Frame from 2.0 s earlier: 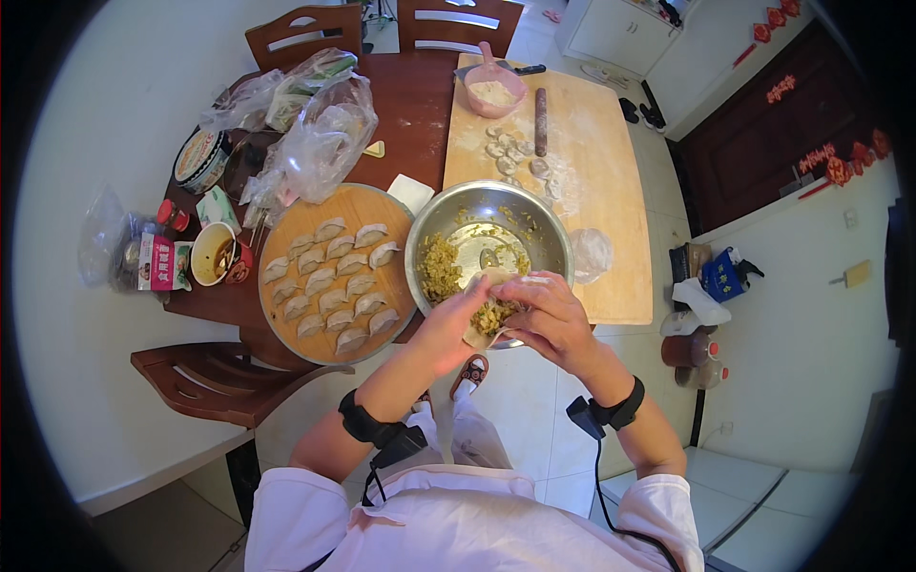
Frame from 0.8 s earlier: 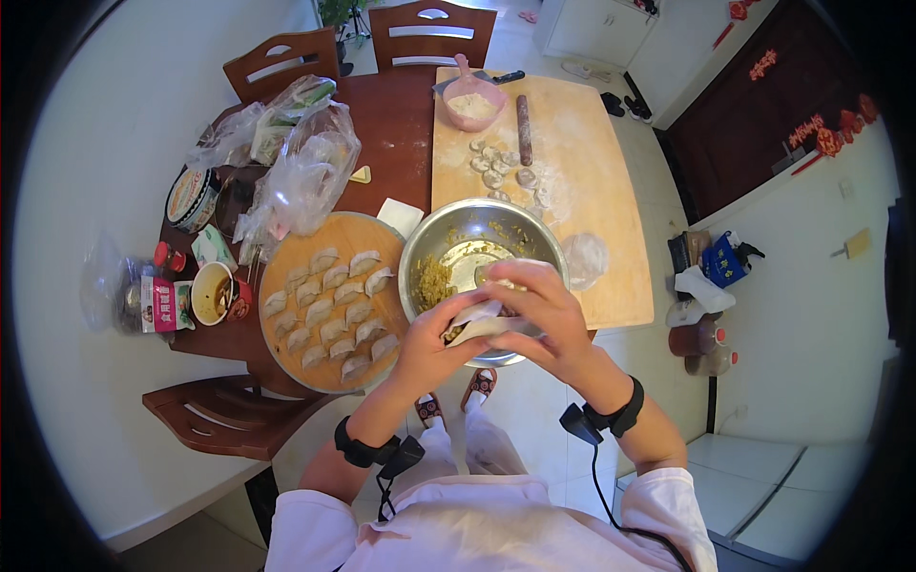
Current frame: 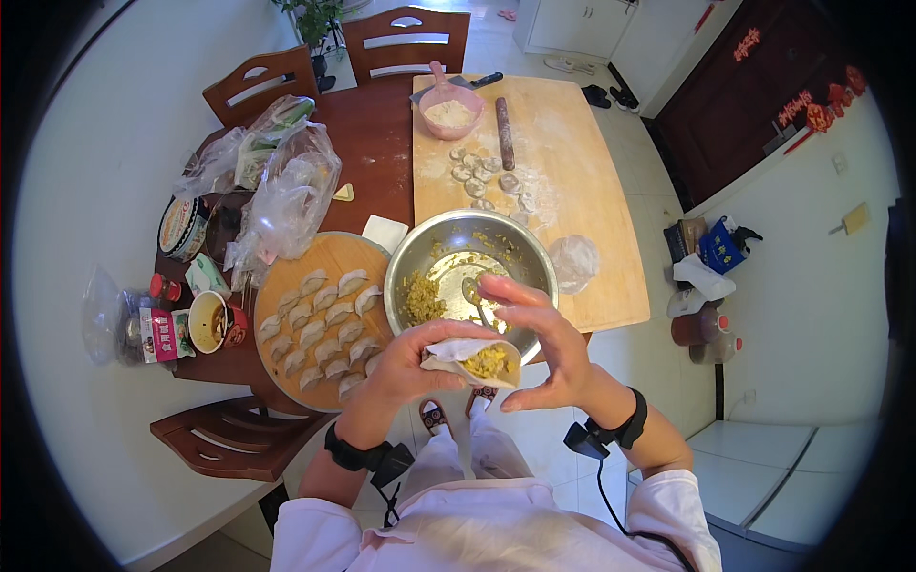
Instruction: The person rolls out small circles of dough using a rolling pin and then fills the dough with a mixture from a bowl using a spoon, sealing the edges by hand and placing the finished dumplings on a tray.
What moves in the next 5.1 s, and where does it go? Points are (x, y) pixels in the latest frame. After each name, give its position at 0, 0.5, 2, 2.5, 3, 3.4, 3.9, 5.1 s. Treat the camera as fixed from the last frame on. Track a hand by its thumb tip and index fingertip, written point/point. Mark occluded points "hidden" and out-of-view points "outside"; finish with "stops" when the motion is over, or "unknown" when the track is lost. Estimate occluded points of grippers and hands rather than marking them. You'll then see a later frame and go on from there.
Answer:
filled dumpling: (475, 362) (469, 378) (506, 385) (509, 405) hidden hidden hidden (381, 306)
left hand: (463, 392)/(484, 333) (468, 404)/(481, 345) (515, 414)/(521, 340) (544, 435)/(526, 353) (527, 377)/(527, 337) (515, 307)/(515, 299) (495, 276)/(501, 268) (392, 304)/(380, 273)
right hand: (499, 411)/(482, 318) (485, 399)/(446, 343) (554, 367)/(495, 329) (549, 391)/(495, 348) (527, 358)/(494, 312) (522, 296)/(495, 272) (501, 266)/(482, 261) (397, 318)/(389, 284)

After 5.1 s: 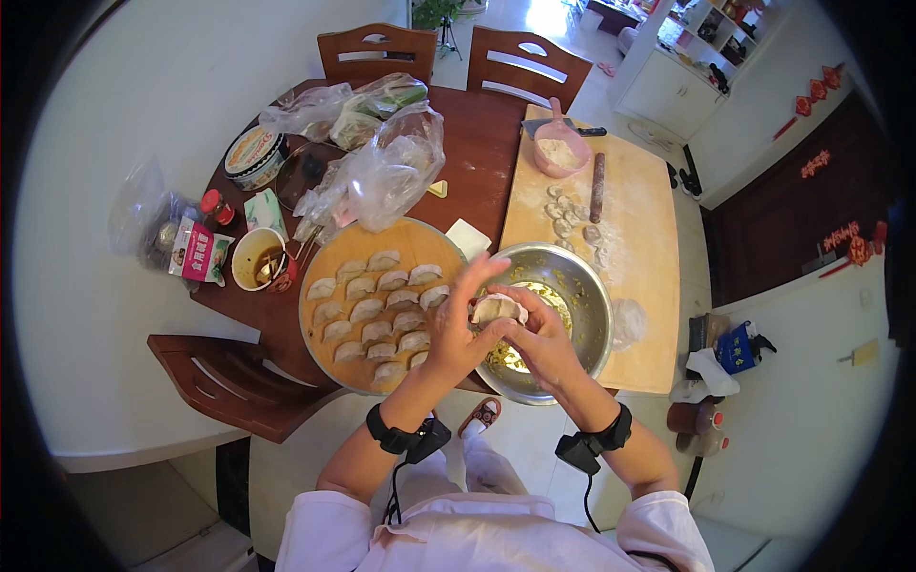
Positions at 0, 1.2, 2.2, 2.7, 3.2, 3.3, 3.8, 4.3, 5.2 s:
filled dumpling: (497, 309) (489, 326) (416, 256) (405, 255) (413, 252) stops
round dumpling wrapper: (627, 322) (627, 322) (627, 322) (627, 322) (627, 320) (643, 317) (518, 300) (444, 317) (451, 324)
metal spoon: (544, 331) (544, 331) (544, 331) (544, 331) (544, 331) (544, 331) (544, 331) (538, 315) (499, 345)
left hand: (510, 311)/(504, 279) (475, 311)/(494, 304) (420, 257)/(422, 249) (401, 263)/(402, 251) (471, 257)/(471, 243) (516, 280)/(519, 268) (501, 293)/(510, 285) (427, 305)/(439, 299) (431, 312)/(445, 304)
right hand: (494, 324)/(491, 291) (504, 333)/(523, 292) (634, 294)/(628, 289) (637, 326)/(639, 321) (623, 328)/(628, 324) (635, 319)/(637, 320) (558, 347)/(565, 345) (544, 331)/(545, 328) (504, 360)/(501, 358)

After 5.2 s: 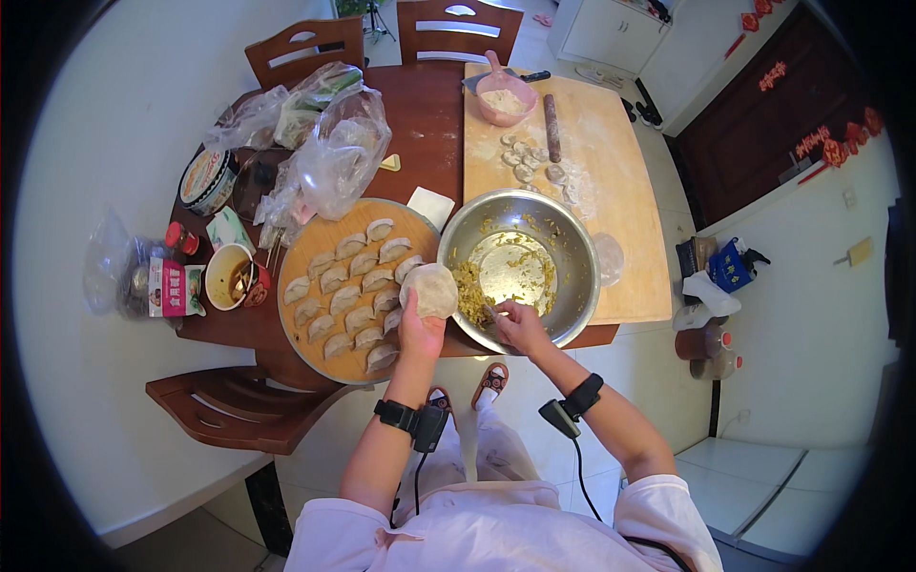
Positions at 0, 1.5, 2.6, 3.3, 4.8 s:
round dumpling wrapper: (429, 292) (514, 271) (520, 258) (451, 273) (435, 280)
metal spoon: (484, 303) (540, 258) (548, 260) (566, 238) (507, 310)
left hand: (408, 286)/(421, 274) (490, 253)/(502, 243) (492, 228)/(514, 225) (419, 256)/(444, 249) (401, 269)/(429, 258)
right hand: (493, 318)/(491, 317) (568, 300)/(561, 273) (578, 308)/(567, 278) (583, 258)/(572, 240) (528, 322)/(519, 311)

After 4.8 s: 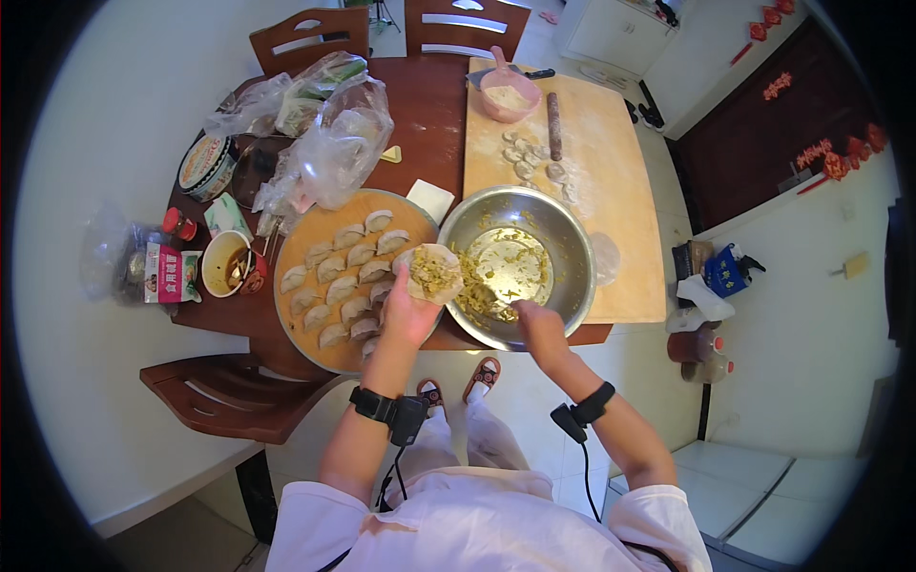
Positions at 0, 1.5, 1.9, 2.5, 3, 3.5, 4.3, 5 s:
round dumpling wrapper: (432, 273) (488, 265) (477, 257) (508, 296) (539, 318) (563, 305) (556, 259) (591, 291)
metal spoon: (502, 306) (511, 257) (503, 269) (514, 268) (524, 266) stops
left hand: (399, 261)/(427, 251) (464, 250)/(478, 235) (455, 245)/(473, 236) (488, 269)/(512, 266) (538, 299)/(552, 295) (573, 318)/(574, 282) (562, 274)/(564, 237) (569, 310)/(576, 271)
right hand: (523, 319)/(515, 307) (540, 308)/(533, 278) (542, 316)/(532, 286) (549, 332)/(544, 311) (553, 330)/(564, 320) (571, 293)/(584, 281) (601, 293)/(593, 257) (590, 316)/(587, 234)

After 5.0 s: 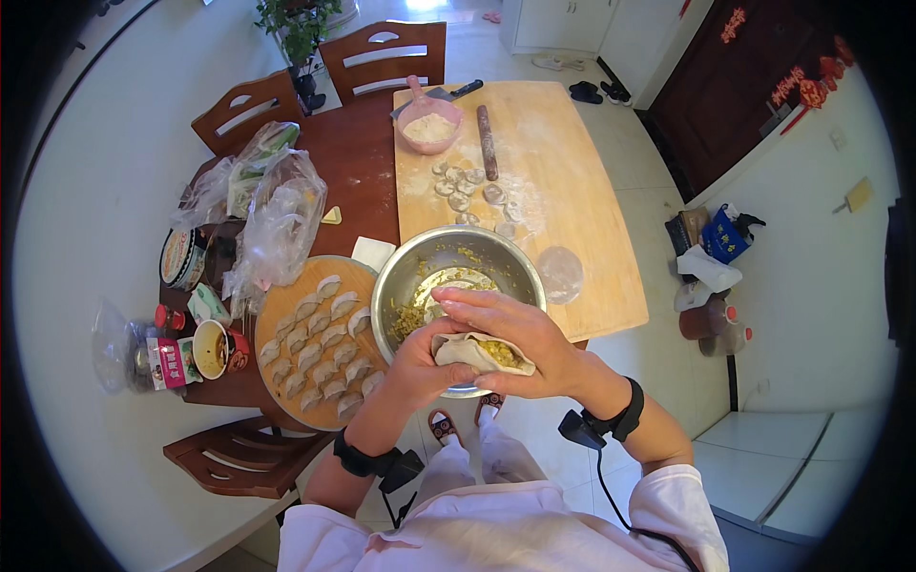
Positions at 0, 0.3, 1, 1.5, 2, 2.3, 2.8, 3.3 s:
round dumpling wrapper: (482, 355) (473, 367) (443, 380) (488, 348) (478, 363) (475, 383) (471, 389) (468, 353)
left hand: (468, 374)/(478, 327) (470, 388)/(470, 339) (470, 403)/(470, 360) (464, 403)/(482, 314) (472, 407)/(477, 329) (472, 405)/(477, 344) (467, 384)/(478, 359) (469, 352)/(488, 337)
right hand: (476, 386)/(450, 304) (476, 378)/(448, 313) (454, 399)/(421, 342) (537, 320)/(471, 304) (527, 339)/(460, 321) (513, 373)/(452, 334) (481, 374)/(443, 329) (484, 328)/(451, 296)

